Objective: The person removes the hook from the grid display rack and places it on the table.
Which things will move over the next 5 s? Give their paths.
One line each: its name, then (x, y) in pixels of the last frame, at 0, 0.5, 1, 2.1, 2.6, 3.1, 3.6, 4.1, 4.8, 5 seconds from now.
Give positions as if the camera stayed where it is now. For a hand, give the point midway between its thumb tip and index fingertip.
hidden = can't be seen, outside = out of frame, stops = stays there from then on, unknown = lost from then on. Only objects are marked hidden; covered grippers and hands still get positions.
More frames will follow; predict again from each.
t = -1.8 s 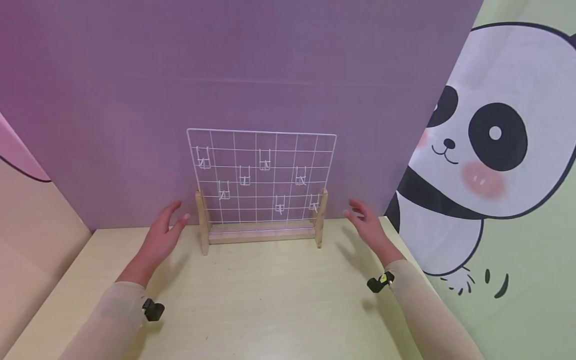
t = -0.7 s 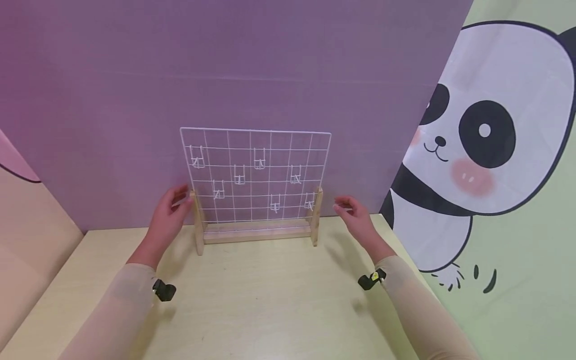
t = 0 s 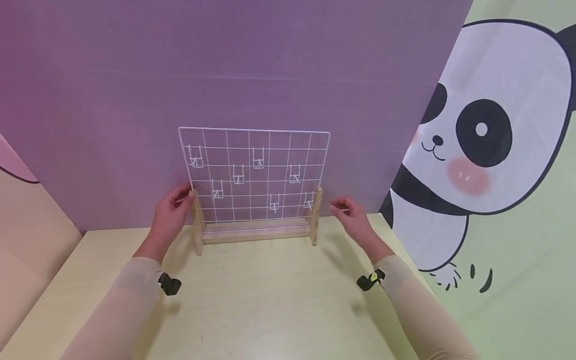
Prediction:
white wire hook: (308, 203) (308, 203) (308, 203) (308, 203) (308, 201) (311, 196) (309, 201) (302, 211) (300, 221) (299, 225)
right hand: (322, 205) (312, 207) (301, 210) (300, 208) (302, 202) (305, 198) (304, 204) (301, 212) (299, 222) (298, 226)

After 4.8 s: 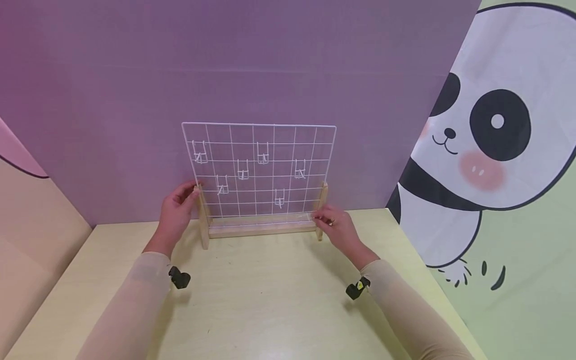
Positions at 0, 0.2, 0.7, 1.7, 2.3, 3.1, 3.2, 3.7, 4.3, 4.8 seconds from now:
white wire hook: (305, 217) (305, 221) (303, 230) stops
right hand: (305, 218) (304, 222) (301, 228) (300, 234) (299, 240) (301, 242) (301, 242) (300, 242) (297, 230) (301, 203)

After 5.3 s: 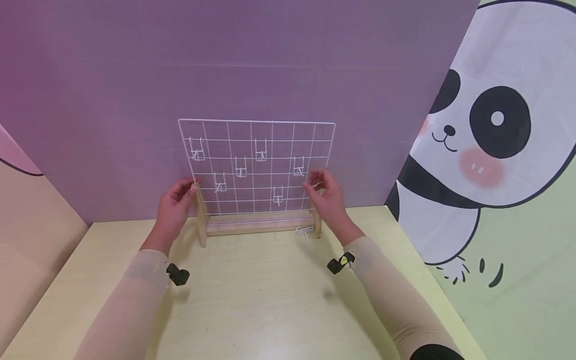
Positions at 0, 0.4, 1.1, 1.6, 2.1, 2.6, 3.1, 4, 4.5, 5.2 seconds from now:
white wire hook: (298, 169) (298, 169) (299, 168) (298, 167) (300, 163) (303, 165) (305, 174) (304, 188) (303, 200) (290, 212)
right hand: (297, 180) (295, 176) (293, 177) (293, 175) (295, 170) (298, 172) (301, 180) (302, 192) (300, 197) (289, 211)

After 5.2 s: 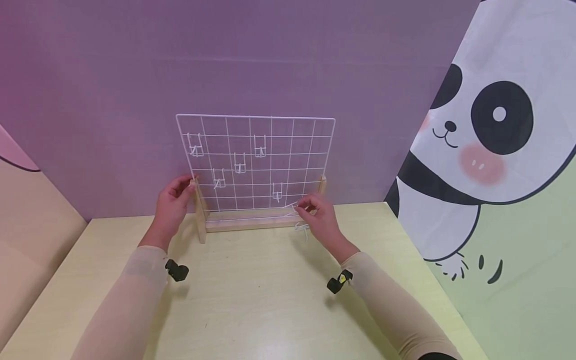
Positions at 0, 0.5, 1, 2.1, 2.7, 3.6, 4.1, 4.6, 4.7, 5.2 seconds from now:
white wire hook: (290, 209) (283, 218) (281, 223) (281, 229) stops
right hand: (288, 207) (282, 217) (280, 222) (278, 228) (278, 235) (280, 237) (278, 236) (279, 234) (279, 232) (279, 210)

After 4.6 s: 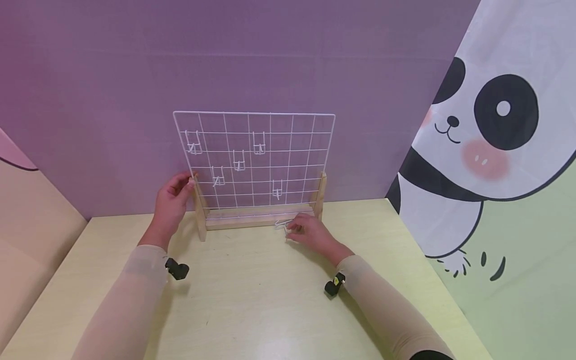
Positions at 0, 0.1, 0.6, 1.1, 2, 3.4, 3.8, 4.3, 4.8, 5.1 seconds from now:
right hand: (280, 231) (280, 230) (279, 208) (275, 200) (269, 198) (270, 196) (272, 191) (276, 188) (278, 190) (278, 195)

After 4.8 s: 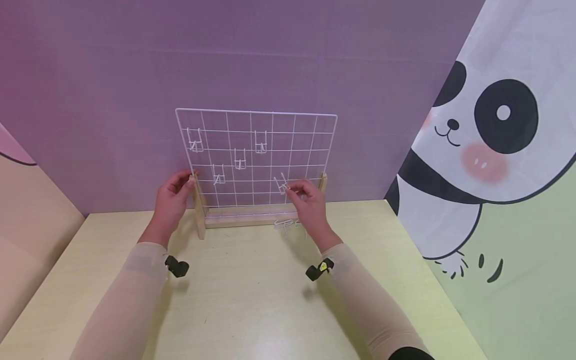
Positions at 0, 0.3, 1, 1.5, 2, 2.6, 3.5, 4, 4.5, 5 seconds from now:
white wire hook: (282, 185) (280, 190) (271, 197) (267, 200) (265, 203) (259, 214) (258, 228) stops
right hand: (279, 189) (278, 194) (271, 200) (266, 201) (263, 202) (260, 213) (257, 224) (258, 225) (258, 228) (257, 233)

